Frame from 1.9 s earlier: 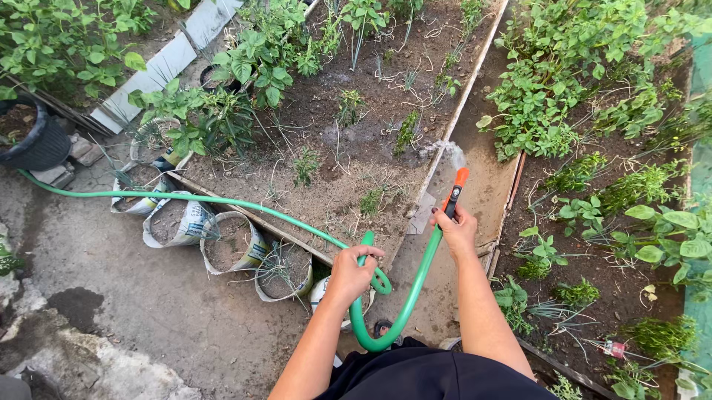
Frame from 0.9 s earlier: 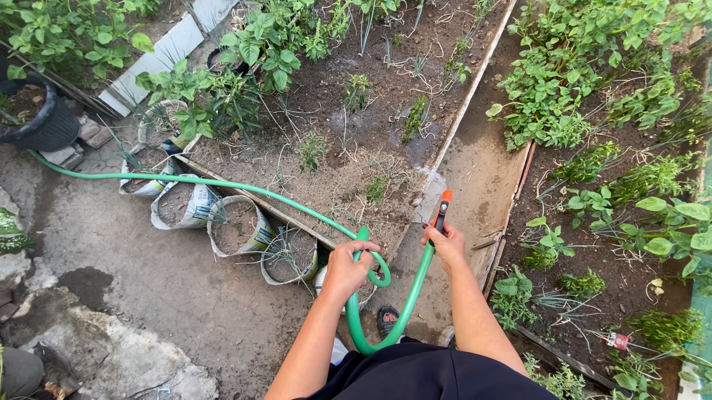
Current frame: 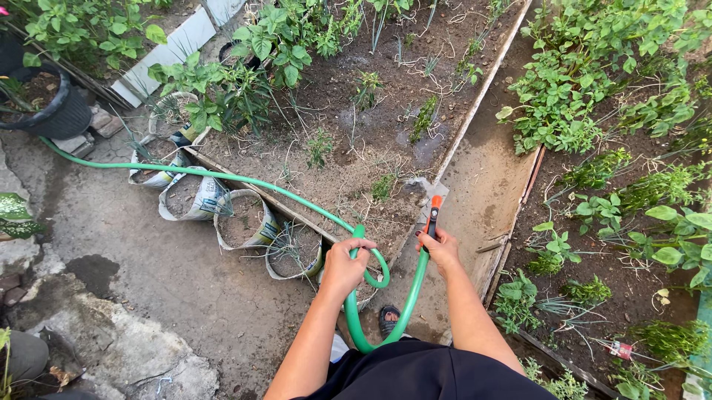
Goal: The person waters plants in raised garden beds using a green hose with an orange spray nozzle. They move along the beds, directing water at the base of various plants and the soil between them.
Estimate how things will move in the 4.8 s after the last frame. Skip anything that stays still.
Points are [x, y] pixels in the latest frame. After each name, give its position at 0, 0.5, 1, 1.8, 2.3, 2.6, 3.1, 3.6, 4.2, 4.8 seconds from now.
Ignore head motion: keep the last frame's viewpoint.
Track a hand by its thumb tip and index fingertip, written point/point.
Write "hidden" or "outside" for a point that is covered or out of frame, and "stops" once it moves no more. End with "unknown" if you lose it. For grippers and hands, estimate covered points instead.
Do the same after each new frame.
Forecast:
green hose with orange spray nozzle: [433, 218] [422, 208] [400, 198] [407, 201] [444, 201] [440, 211] [421, 229] [411, 231] [364, 222] [334, 195]
left hand: [365, 250]/[373, 245] [359, 250]/[369, 247] [350, 249]/[359, 244] [345, 250]/[338, 229] [365, 245]/[362, 224] [359, 237]/[352, 219] [333, 243]/[333, 239] [315, 244]/[329, 250] [198, 249]/[201, 224] [175, 243]/[190, 234]
right hand: [419, 235]/[421, 232] [411, 226]/[412, 223] [391, 217]/[394, 214] [398, 220]/[400, 218] [427, 217]/[431, 217] [426, 228]/[429, 228] [410, 247]/[413, 246] [400, 250]/[403, 247] [364, 233]/[368, 231] [335, 213]/[338, 210]

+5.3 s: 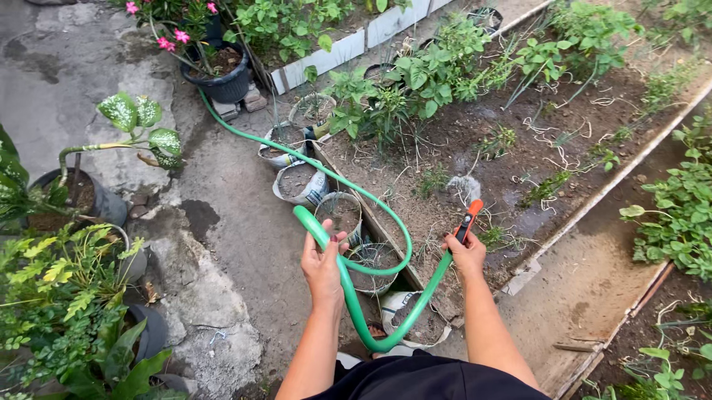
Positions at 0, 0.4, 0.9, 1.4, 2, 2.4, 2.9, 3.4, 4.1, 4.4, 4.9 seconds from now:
green hose with orange spray nozzle: [468, 220] [424, 181] [387, 154] [406, 150] [419, 143] [419, 118] [415, 109] [405, 96] [396, 96] [395, 91] [394, 108]
left hand: [335, 236]/[321, 221] [272, 180]/[236, 157] [221, 160]/[216, 150] [251, 169]/[225, 162] [373, 169]/[370, 164] [399, 140]/[393, 127] [394, 126]/[395, 111] [384, 113]/[392, 105] [375, 114]/[385, 110] [374, 112]/[382, 104] [378, 120]/[385, 119]
right hand: [448, 235]/[452, 231] [418, 203]/[422, 202] [383, 177]/[389, 175] [394, 167]/[399, 168] [398, 148]/[404, 145] [400, 126]/[404, 125] [399, 116]/[396, 124] [389, 106]/[388, 108] [378, 102]/[379, 105] [377, 99]/[379, 98] [383, 117]/[380, 120]

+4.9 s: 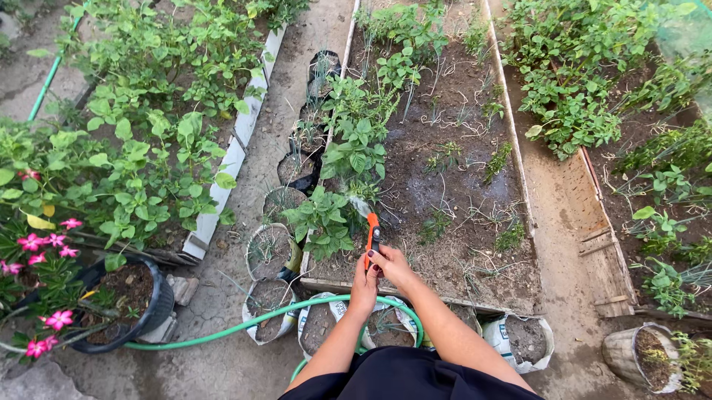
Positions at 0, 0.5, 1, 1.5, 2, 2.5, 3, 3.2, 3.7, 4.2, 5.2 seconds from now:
green hose with orange spray nozzle: [373, 236] [376, 237] [377, 237] [380, 236] [383, 237] [385, 238] [385, 239] [386, 240] [386, 234] [375, 242] [352, 263]
left hand: [375, 263]/[373, 251] [381, 266]/[370, 251] [379, 266]/[374, 254] [384, 267]/[375, 251] [391, 270]/[377, 253] [388, 270]/[379, 256] [389, 268]/[381, 256] [390, 272]/[382, 260] [391, 267]/[380, 250] [386, 270]/[375, 259] [362, 294]/[354, 280]
right hand: [371, 253]/[367, 256] [378, 254]/[371, 251] [377, 256]/[373, 257] [383, 254]/[375, 252] [386, 256]/[378, 251] [384, 258]/[378, 254] [385, 258]/[379, 256] [385, 259]/[379, 256] [385, 255]/[379, 248] [378, 258]/[372, 261] [354, 282]/[352, 286]

